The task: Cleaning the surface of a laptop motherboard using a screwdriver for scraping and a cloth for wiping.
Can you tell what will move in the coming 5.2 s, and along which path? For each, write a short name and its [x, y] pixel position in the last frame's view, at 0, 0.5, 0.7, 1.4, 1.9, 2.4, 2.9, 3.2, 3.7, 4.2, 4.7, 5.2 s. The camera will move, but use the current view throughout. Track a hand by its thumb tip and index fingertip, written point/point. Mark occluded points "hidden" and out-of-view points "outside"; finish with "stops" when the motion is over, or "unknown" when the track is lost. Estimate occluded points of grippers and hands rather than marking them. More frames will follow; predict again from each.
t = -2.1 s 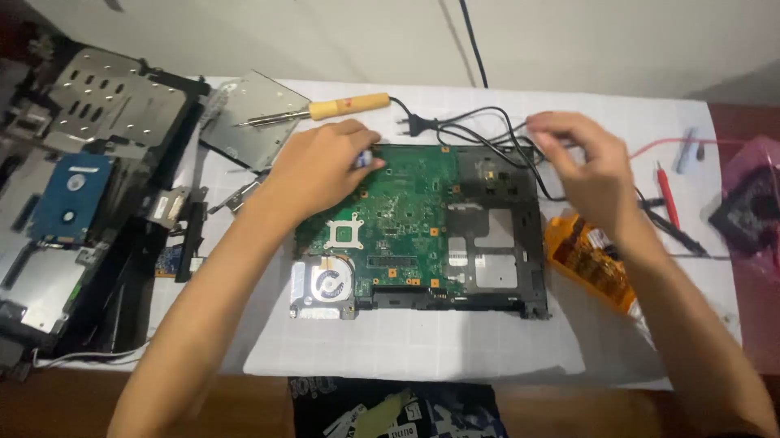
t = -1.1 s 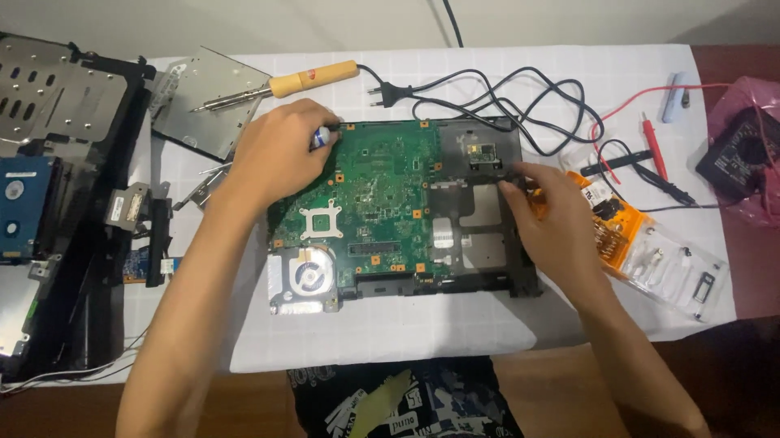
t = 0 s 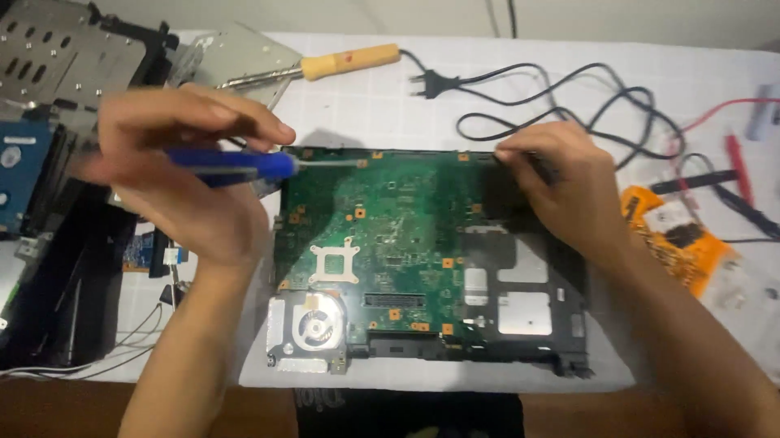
blue-handled screwdriver: [262, 164] [261, 163] [267, 158] [251, 103] [275, 156] [309, 152] [305, 163] [302, 165] [313, 170] [315, 179] [300, 169] [404, 205]
left hand: [94, 183]/[236, 128] [107, 97]/[216, 110] [113, 88]/[222, 107] [144, 35]/[217, 100] [207, 97]/[244, 139] [280, 100]/[296, 149] [280, 116]/[287, 154] [281, 116]/[286, 144] [293, 118]/[302, 159] [281, 118]/[291, 139] [269, 79]/[278, 111] [390, 245]/[397, 237]
right hand: [505, 153]/[506, 150] [484, 167]/[486, 161] [483, 165]/[485, 161] [515, 197]/[515, 174] [519, 193]/[510, 189] [529, 205]/[521, 203] [541, 209]/[529, 215] [544, 207]/[541, 195] [522, 199]/[519, 188] [515, 185]/[510, 174] [507, 182]/[503, 177] [510, 227]/[504, 207]

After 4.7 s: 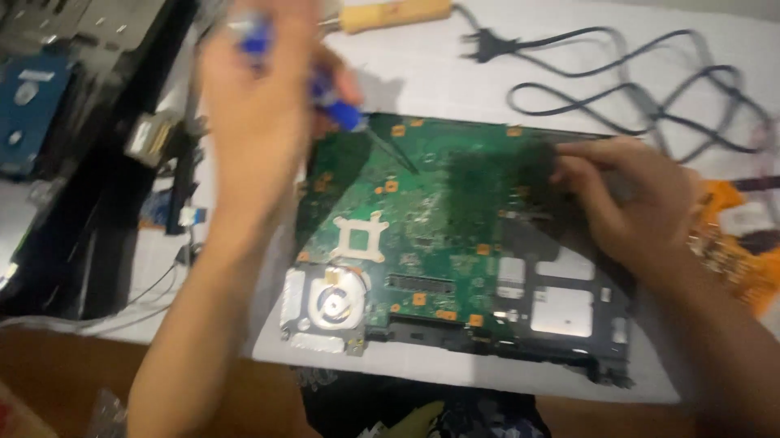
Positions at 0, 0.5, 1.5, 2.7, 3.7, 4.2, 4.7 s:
blue-handled screwdriver: [338, 109] [406, 169] [411, 162] [380, 91] stops
small translucent tube: hidden hidden hidden [410, 170] [394, 170] [410, 212] [391, 155]
left hand: outside/[315, 41] [427, 217]/[436, 209] [443, 220]/[433, 165] [420, 175]/[430, 158] [267, 82]/[301, 89] [263, 80]/[297, 85] [255, 75]/[289, 83]
right hand: [567, 158]/[563, 152] [565, 210]/[559, 187] [762, 193]/[721, 166] [441, 190]/[411, 176] [367, 184]/[434, 192] [388, 218]/[448, 218] [366, 161]/[419, 156]

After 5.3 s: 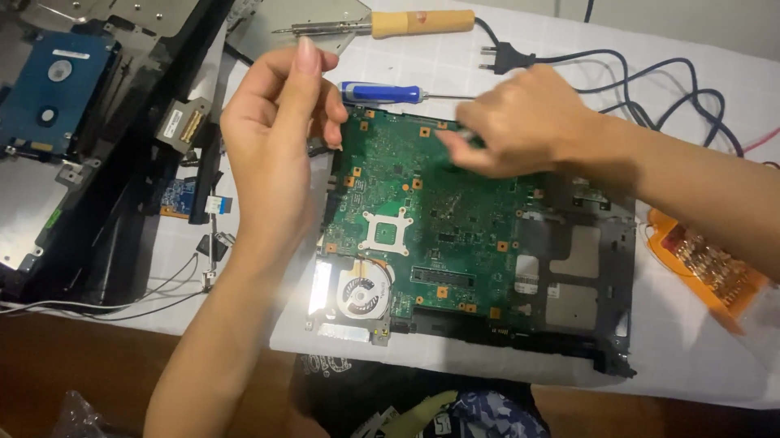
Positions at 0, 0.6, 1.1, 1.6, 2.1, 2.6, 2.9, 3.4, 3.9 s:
small translucent tube: [466, 136] [536, 153] [634, 176] [775, 185] [731, 146] [681, 174] [681, 174] [620, 185] [605, 182]
left hand: [310, 52]/[335, 68] [321, 59]/[340, 75] [350, 72]/[357, 83] [297, 103]/[302, 92] [308, 103]/[311, 100] [328, 84]/[335, 102] [328, 84]/[338, 103] [195, 102]/[210, 122] [270, 233]/[271, 222]
right hand: [446, 140]/[492, 140] [375, 188]/[419, 201] [592, 182]/[588, 177] [715, 205]/[715, 185] [674, 170]/[703, 127] outside [724, 198]/[718, 181] [650, 198]/[648, 173] [627, 199]/[628, 189]

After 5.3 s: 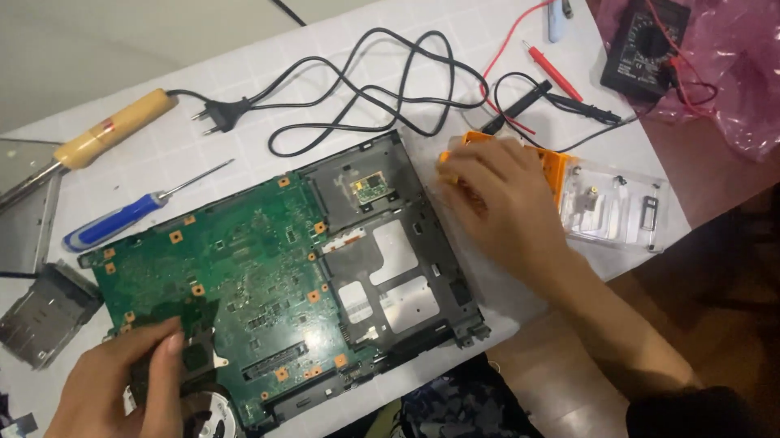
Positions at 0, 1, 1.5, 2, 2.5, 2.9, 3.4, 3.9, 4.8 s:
laptop motherboard in black frame: [286, 292] [285, 293] [296, 292] [314, 281] [334, 268] [299, 289] [313, 283] stops
left hand: [178, 341]/[178, 325] [105, 380]/[99, 363] [120, 382]/[119, 369] [109, 402]/[107, 378] [108, 421]/[98, 398] outside/[79, 413] outside outside outside
right hand: [442, 179]/[442, 172] [428, 266]/[426, 246] [426, 257]/[423, 252] [437, 244]/[432, 239] [457, 219]/[452, 230] [436, 227]/[433, 243] [6, 302]/[4, 311] [9, 297]/outside outside

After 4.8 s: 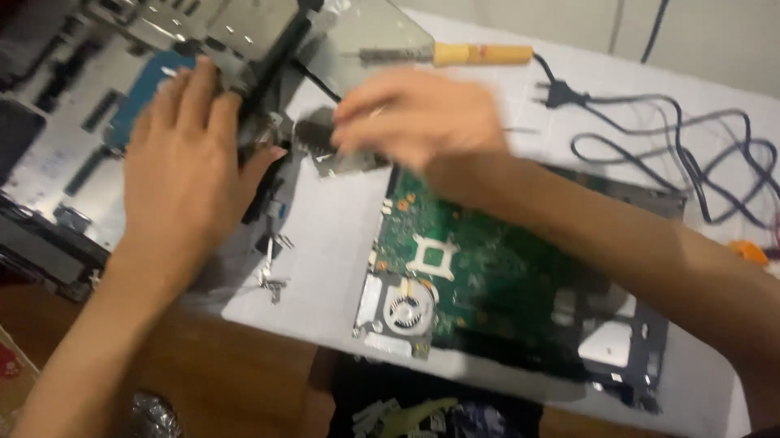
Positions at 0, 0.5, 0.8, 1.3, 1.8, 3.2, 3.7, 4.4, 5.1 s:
white cleaning brush: hidden [473, 169] [481, 196] [506, 220] [527, 312] [566, 239] [536, 265] [499, 251] [466, 274]
left hand: [277, 154]/[226, 101] [414, 233]/[410, 175] [486, 223]/[467, 163] [513, 244]/[515, 196] [519, 331]/[541, 280] [570, 274]/[557, 217] [539, 289]/[544, 249] [495, 279]/[509, 236] [454, 307]/[468, 259]
right hand: [421, 151]/[343, 144] [573, 176]/[554, 163] [547, 256]/[549, 233] [529, 322]/[562, 194] [533, 351]/[553, 192] [544, 342]/[582, 185] stops

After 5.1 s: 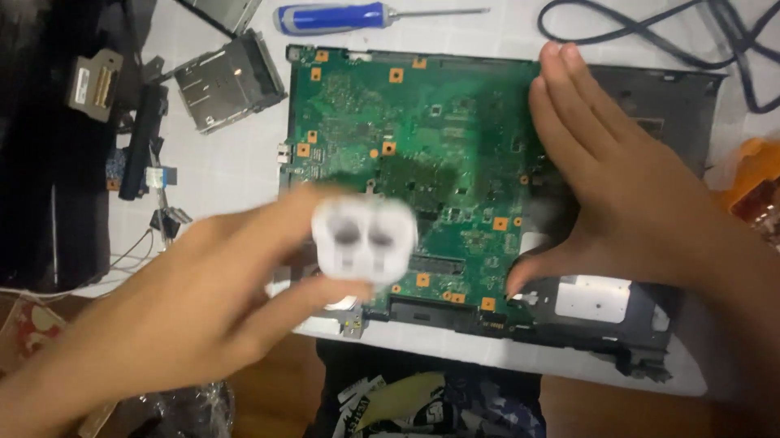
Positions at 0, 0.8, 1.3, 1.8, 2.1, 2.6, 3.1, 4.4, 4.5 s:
white cleaning brush: [366, 240] [433, 342] [404, 335] [359, 324] [545, 256] [549, 195] outside [468, 83] [448, 71]
left hand: [349, 289]/[370, 218] [422, 349]/[442, 305] [383, 346]/[415, 305] [347, 358]/[371, 286] [531, 288]/[537, 238] [540, 218]/[548, 172] [632, 28]/outside [469, 126]/[472, 63] [462, 121]/[458, 41]
right hand: [514, 299]/[536, 82] [512, 294]/[526, 91] [515, 297]/[526, 102] [510, 302]/[530, 92] [505, 298]/[541, 90] [497, 303]/[590, 54] [504, 295]/[555, 102] [504, 292]/[547, 64] [506, 295]/[546, 65]

